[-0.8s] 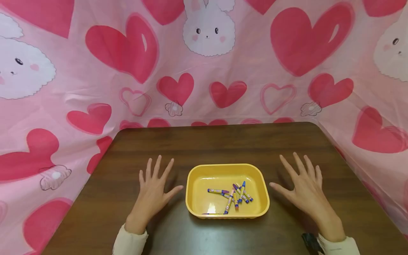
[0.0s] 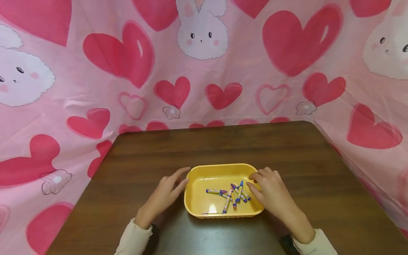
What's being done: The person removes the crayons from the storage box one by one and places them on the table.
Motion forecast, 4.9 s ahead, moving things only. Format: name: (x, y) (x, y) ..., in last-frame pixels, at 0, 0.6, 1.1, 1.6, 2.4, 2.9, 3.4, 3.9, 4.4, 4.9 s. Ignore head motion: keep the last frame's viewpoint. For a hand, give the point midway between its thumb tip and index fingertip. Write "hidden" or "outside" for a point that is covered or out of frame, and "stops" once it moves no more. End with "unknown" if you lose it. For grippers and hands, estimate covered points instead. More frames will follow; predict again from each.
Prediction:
dark blue crayon: (240, 191) (236, 189) (233, 187) (231, 183) (249, 176) (270, 175) (267, 186) stops
left hand: (189, 177) (190, 187) (189, 187) (186, 188) (187, 187) (186, 183) stops
right hand: (249, 186) (237, 193) (236, 189) (232, 187) (251, 176) (274, 174) (270, 185) (269, 189) (271, 183) (261, 174)

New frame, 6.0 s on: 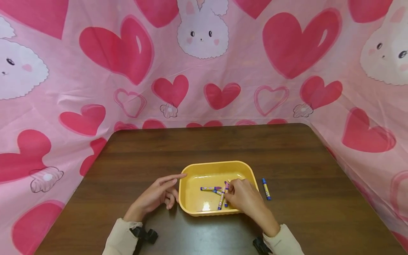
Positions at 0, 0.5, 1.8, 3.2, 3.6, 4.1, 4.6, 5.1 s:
pink crayon: (226, 200) (225, 190) (258, 176) (271, 190) stops
right hand: (230, 197) (228, 196) (260, 177) (271, 190) (271, 191) (271, 189) (266, 182) (245, 179)

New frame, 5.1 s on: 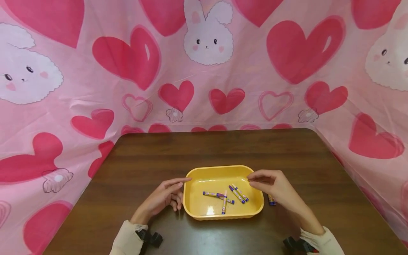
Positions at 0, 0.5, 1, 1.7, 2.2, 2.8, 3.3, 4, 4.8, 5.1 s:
pale peach crayon: (224, 203) (224, 203) (224, 205) (226, 203) (225, 198) (225, 181) (242, 176) (272, 175) (276, 190) (276, 192)
right hand: (249, 183) (230, 184) (223, 207) (223, 206) (229, 199) (227, 187) (243, 180) (274, 179) (279, 195) (279, 195)

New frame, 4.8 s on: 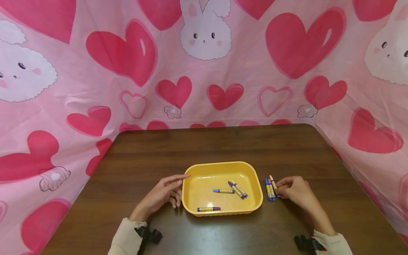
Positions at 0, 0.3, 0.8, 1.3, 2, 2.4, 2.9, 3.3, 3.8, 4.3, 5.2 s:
right hand: (277, 191) (277, 191) (278, 194) (277, 192) (278, 183) (267, 181) (239, 177) (214, 203) (212, 212) (213, 201) (212, 202)

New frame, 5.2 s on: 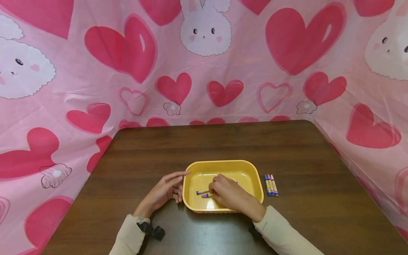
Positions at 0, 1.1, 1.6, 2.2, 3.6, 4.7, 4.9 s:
light purple crayon: (211, 196) (218, 183) (230, 177) (255, 173) (276, 185) stops
right hand: (213, 198) (218, 187) (230, 181) (255, 175) (280, 187) (279, 185) (279, 183)

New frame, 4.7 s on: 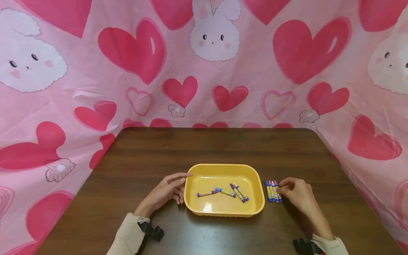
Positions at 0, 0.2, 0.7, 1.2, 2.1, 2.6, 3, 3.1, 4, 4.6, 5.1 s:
light blue crayon: (225, 193) (225, 193) (225, 193) (225, 193) (224, 191) (223, 190) (223, 186) (224, 186) (248, 177) (274, 180) (281, 186)
right hand: (280, 190) (281, 188) (271, 181) (241, 179) (224, 194) (223, 191) (222, 188) (223, 188) (249, 178) (277, 180) (283, 185)

